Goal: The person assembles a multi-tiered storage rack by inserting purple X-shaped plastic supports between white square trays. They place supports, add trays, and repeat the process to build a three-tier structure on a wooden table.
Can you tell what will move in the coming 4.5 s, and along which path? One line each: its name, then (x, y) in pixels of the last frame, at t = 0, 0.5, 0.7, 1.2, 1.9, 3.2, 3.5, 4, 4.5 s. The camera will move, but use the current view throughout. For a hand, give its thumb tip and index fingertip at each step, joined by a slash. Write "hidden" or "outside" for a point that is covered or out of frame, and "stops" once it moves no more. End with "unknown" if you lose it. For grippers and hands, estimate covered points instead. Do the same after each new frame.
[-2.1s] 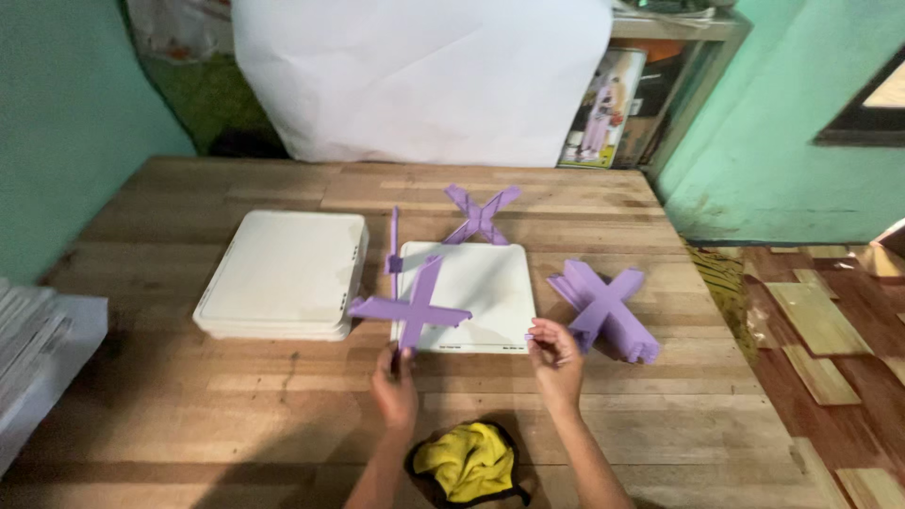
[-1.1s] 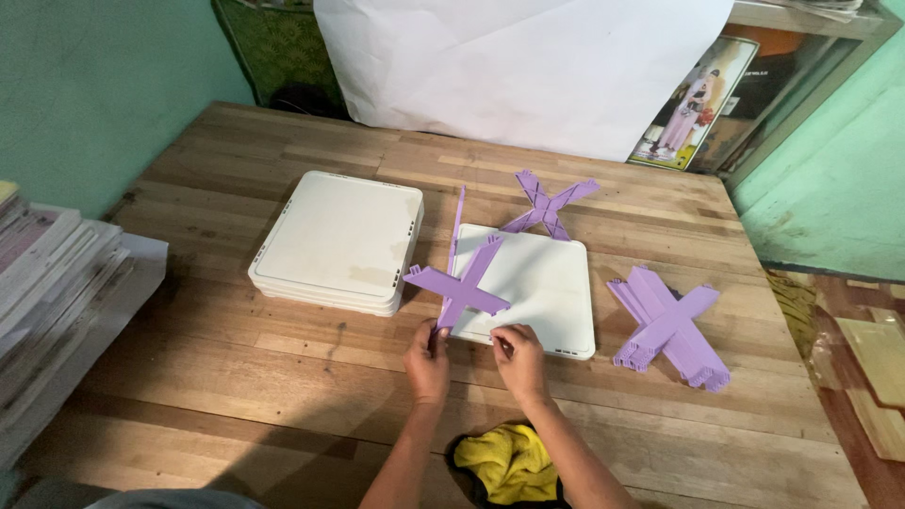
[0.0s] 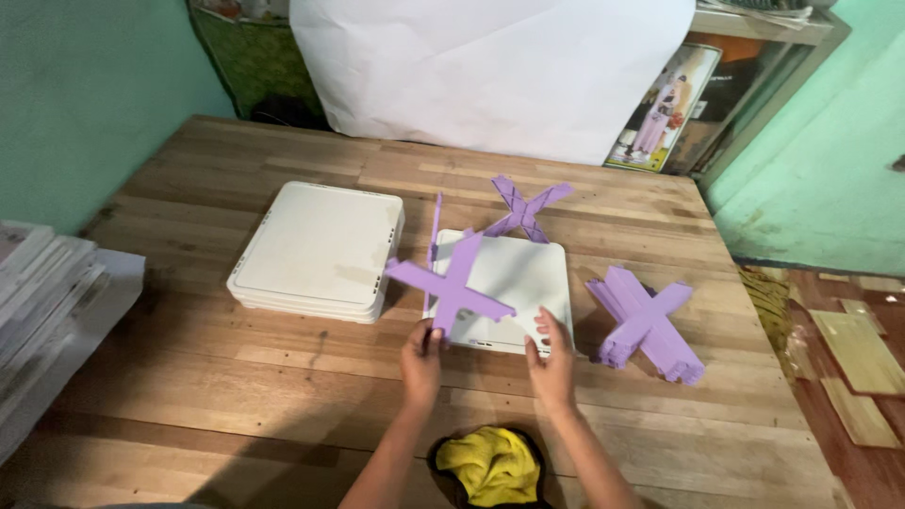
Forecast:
purple X-shaped plastic support: (451, 291) (512, 302) (513, 309) (520, 322) (519, 322) (532, 292) (556, 264) stops
purple X-shaped plastic support: (433, 252) (433, 252) (433, 252) (433, 252) (433, 252) (437, 237) stops
left hand: (441, 328)/(444, 321) (483, 330)/(481, 322) (484, 336)/(482, 324) (480, 336)/(482, 329) (475, 336)/(484, 330) (481, 341)/(478, 309) (494, 324)/(495, 297) (487, 319)/(494, 292) (484, 325)/(495, 301)
right hand: (528, 337)/(542, 306) (551, 340)/(551, 325) (551, 342)/(552, 328) (552, 347)/(553, 335) (536, 340)/(540, 330) (553, 323)/(554, 314) (552, 303)/(597, 261) (524, 326)/(505, 289) (525, 330)/(504, 298)

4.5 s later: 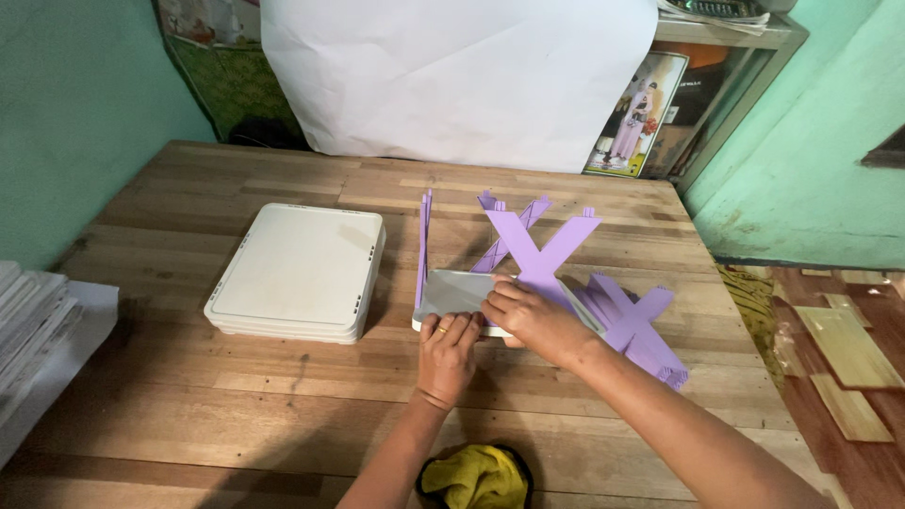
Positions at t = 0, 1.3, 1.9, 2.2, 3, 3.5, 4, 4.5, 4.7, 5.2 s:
purple X-shaped plastic support: (537, 266) (538, 248) (539, 246) (545, 242) (542, 244) (539, 241) (537, 250) (507, 327) (500, 345) (498, 347)
purple X-shaped plastic support: (423, 246) (419, 241) (419, 240) (420, 235) (417, 234) (416, 231) (414, 231) (405, 258) (401, 267) (402, 267)
white square tray: (492, 300) (509, 301) (508, 297) (514, 295) (520, 287) (525, 287) (530, 290) (511, 302) stops
left hand: (469, 338)/(479, 313) (465, 323)/(479, 300) (459, 322)/(475, 292) (496, 324)/(475, 279) (485, 310)/(480, 271) (492, 313)/(476, 272) (486, 319)/(468, 283) (466, 359)/(450, 336) (463, 370)/(449, 344) (461, 371)/(451, 348)
right hand: (511, 342)/(487, 310) (495, 316)/(487, 286) (538, 318)/(582, 263) (547, 314)/(571, 271) (551, 315)/(565, 284) (545, 318)/(561, 286) (543, 326)/(557, 299) (516, 371)/(526, 354) (517, 381)/(525, 364) (516, 378)/(521, 362)

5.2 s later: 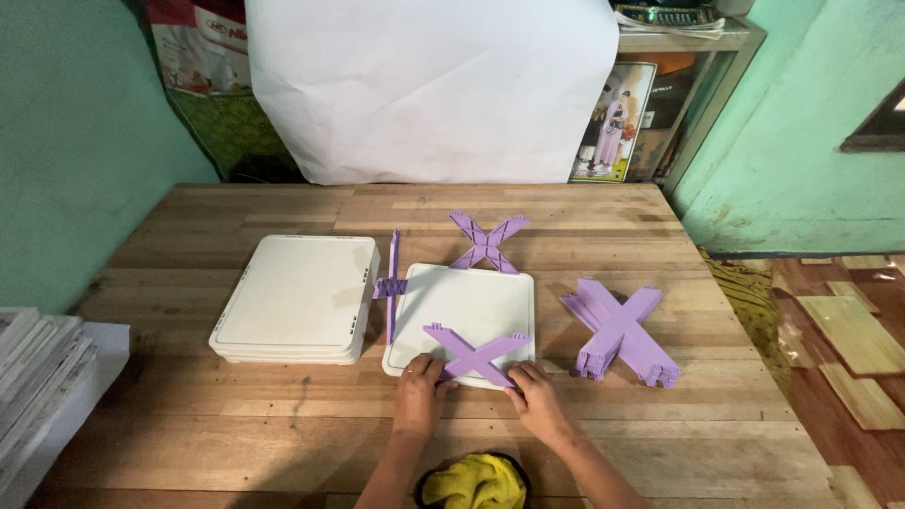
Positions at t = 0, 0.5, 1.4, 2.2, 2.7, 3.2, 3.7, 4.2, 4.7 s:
purple X-shaped plastic support: (474, 359) (475, 359) (466, 373) (478, 384) stops
white square tray: (464, 318) (459, 323) (453, 335) (461, 374) stops
white square tray: (298, 291) (298, 291) (291, 297) (283, 314) (325, 306) (452, 270) (462, 313) (477, 268) (479, 265)
left hand: (452, 384)/(442, 363) (388, 371)/(368, 348) (330, 349)/(335, 354) (326, 341)/(315, 335) (418, 359)/(408, 353) (448, 423)/(463, 357) (368, 330)/(375, 315) (392, 308)/(394, 302) (407, 313)/(399, 306)
right hand: (506, 387)/(510, 371) (522, 393)/(518, 365) (524, 417)/(522, 383) (519, 418)/(525, 385) (445, 369)/(419, 374) (578, 303)/(561, 290) (613, 309)/(576, 292) (574, 329)/(564, 326) (562, 328)/(554, 321)

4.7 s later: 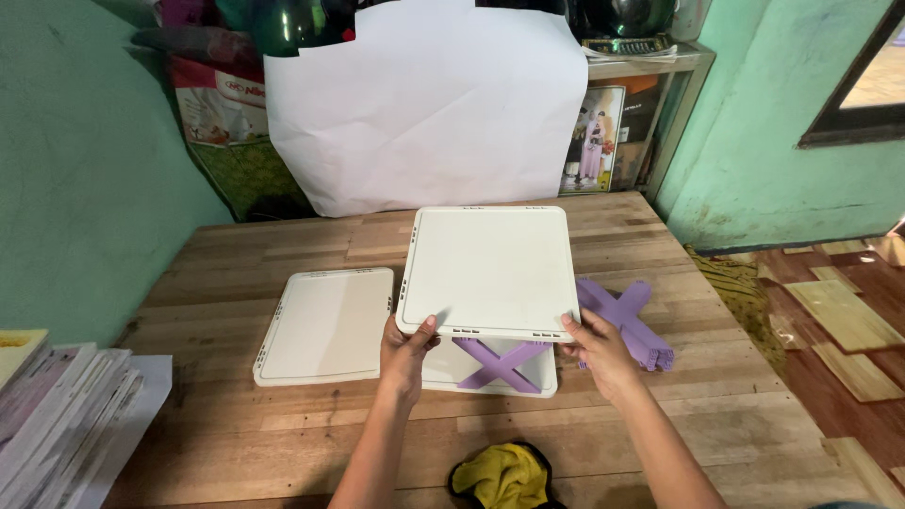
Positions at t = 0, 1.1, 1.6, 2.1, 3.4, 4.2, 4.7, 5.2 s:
purple X-shaped plastic support: (404, 326) (404, 326) (404, 326) (404, 326) (404, 326) (404, 326) (425, 335) (426, 334)
left hand: (432, 316)/(424, 312) (433, 318)/(426, 317) (435, 317)/(426, 315) (431, 319)/(423, 317) (431, 322)/(423, 319) (458, 325)/(475, 334) stops
right hand: (565, 317)/(557, 314) (560, 318)/(550, 317) (560, 318)/(552, 317) (560, 319)/(551, 319) (552, 320)/(546, 321) (536, 333)/(532, 333) (535, 329)/(520, 336) (536, 328)/(520, 340)

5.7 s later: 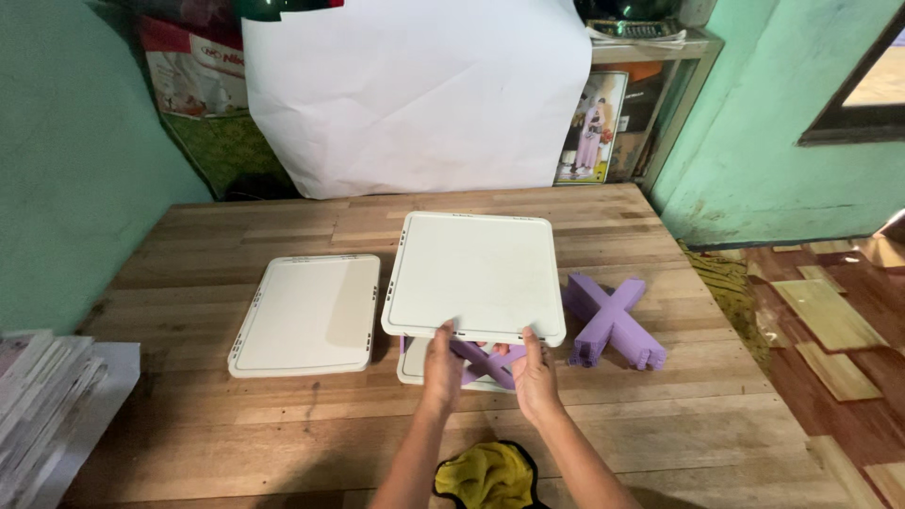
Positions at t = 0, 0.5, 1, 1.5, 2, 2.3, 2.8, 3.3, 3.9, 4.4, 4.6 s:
purple X-shaped plastic support: (488, 363) (488, 365) (488, 363) (496, 350) (560, 337) (553, 321) hidden hidden hidden hidden hidden
purple X-shaped plastic support: (403, 344) (405, 344) (412, 345) (419, 346) (428, 347) (430, 369) (481, 363) (488, 361) stops
white square tray: (472, 368) (472, 368) (467, 369) (453, 363) (471, 380) (463, 389) (485, 377) (485, 369) stops
white square tray: (474, 274) (475, 274) (481, 275) (467, 267) (493, 282) (477, 290) (495, 273) (485, 269) stops
left hand: (445, 324)/(464, 326) (446, 322)/(440, 335) (411, 323)/(422, 335) (402, 330)/(389, 319) (491, 376)/(455, 360) (472, 381)/(473, 373) (467, 355)/(453, 342) (469, 352)/(463, 355) (454, 339)/(451, 342) (442, 327)/(451, 331) (442, 327)/(450, 333)
right hand: (528, 327)/(508, 339) (532, 325)/(508, 336) (505, 364)/(524, 356) (502, 362)/(534, 335) (509, 357)/(552, 337) (521, 355)/(539, 319) (572, 328)/(556, 331) (554, 325)/(545, 330) (557, 318)/(552, 323) (543, 323)/(545, 331) (544, 322)/(538, 330)

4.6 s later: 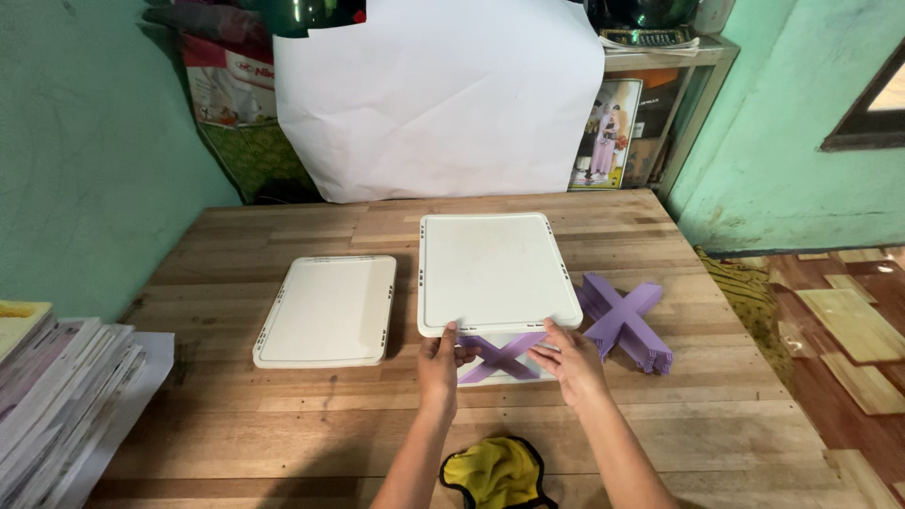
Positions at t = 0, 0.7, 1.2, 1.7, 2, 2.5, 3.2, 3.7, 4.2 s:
white square tray: (496, 362) (497, 365) (498, 367) (497, 370) (494, 369) (492, 366) (525, 369) (530, 369) (496, 372)
left hand: (451, 323)/(459, 330) (469, 330)/(472, 334) (481, 328)/(484, 331) (477, 329)/(481, 334) (475, 330)/(478, 331) (445, 325)/(459, 340) stops
right hand: (548, 321)/(543, 329) (537, 319)/(520, 324) (522, 326)/(514, 330) (520, 323)/(516, 329) (519, 326)/(514, 329) (517, 335)/(531, 331) (468, 334)/(527, 343) (468, 337)/(531, 345) (540, 323)/(530, 329)

